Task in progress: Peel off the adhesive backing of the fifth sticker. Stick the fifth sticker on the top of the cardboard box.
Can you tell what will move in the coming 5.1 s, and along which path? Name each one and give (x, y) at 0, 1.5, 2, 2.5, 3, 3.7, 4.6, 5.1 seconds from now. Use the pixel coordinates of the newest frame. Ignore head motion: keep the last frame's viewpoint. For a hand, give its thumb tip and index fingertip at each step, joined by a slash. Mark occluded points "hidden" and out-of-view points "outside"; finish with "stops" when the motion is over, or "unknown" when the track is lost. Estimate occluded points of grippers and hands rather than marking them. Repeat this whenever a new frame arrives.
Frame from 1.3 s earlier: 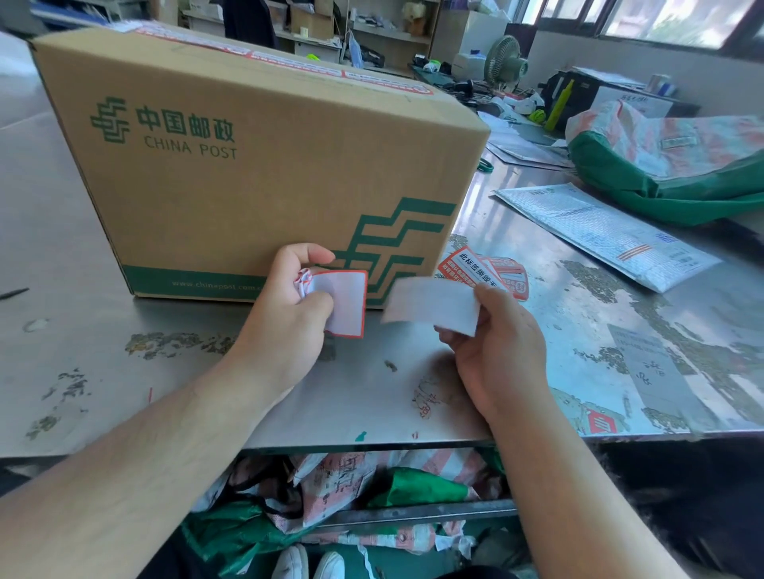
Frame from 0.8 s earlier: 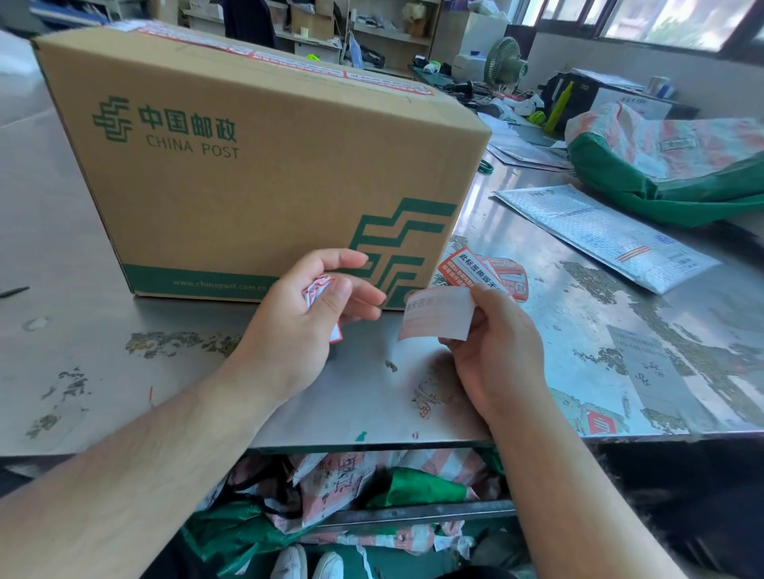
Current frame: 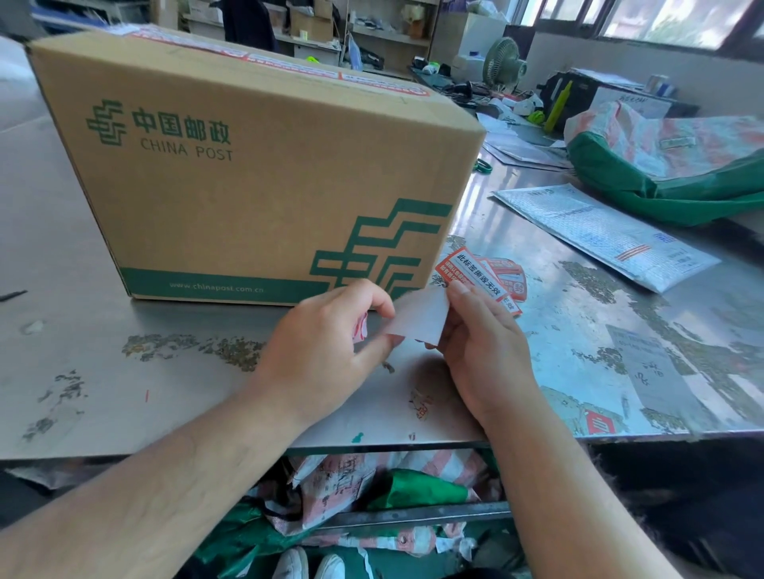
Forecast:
red and white seal sticker: (419, 315) (348, 156) (407, 121) (435, 123) (471, 5) (465, 56) (450, 85) (449, 96)
bunch of white sticker backing papers: (359, 328) (286, 321) hidden hidden hidden hidden hidden hidden
left hand: (399, 332)/(388, 315) (322, 159)/(343, 185) outside/(328, 77) (453, 38)/(406, 79) outside/(443, 3) (442, 42)/(435, 57) (438, 77)/(403, 88) (431, 85)/(397, 87)
right hand: (447, 287)/(431, 299) (399, 209)/(381, 228) (471, 120)/(460, 123) (482, 64)/(483, 92) (491, 16)/(461, 60) (470, 64)/(457, 84) (457, 88)/(449, 97) (459, 91)/(451, 100)

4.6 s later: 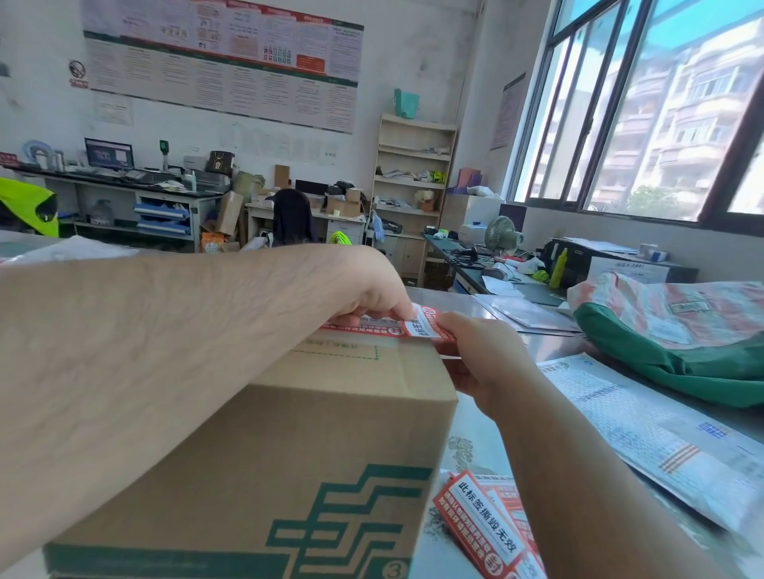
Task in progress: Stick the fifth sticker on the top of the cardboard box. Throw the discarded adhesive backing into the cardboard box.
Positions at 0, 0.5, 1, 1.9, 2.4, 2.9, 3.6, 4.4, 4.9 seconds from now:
red and white seal sticker: (426, 322) (426, 332) (422, 333) (418, 340) (418, 342) (421, 341) (410, 337) hidden hidden
left hand: (416, 312)/(386, 316) (411, 317)/(380, 315) (425, 310)/(419, 320) (424, 320)/(414, 344) (417, 317)/(383, 343) (424, 335)/(423, 342) (366, 251)/(377, 286) outside unknown
right hand: (436, 320)/(427, 331) (437, 324)/(430, 335) (433, 334)/(426, 344) (417, 341)/(402, 357) (423, 329)/(390, 360) (421, 330)/(395, 358) (453, 381)/(447, 421) outside unknown

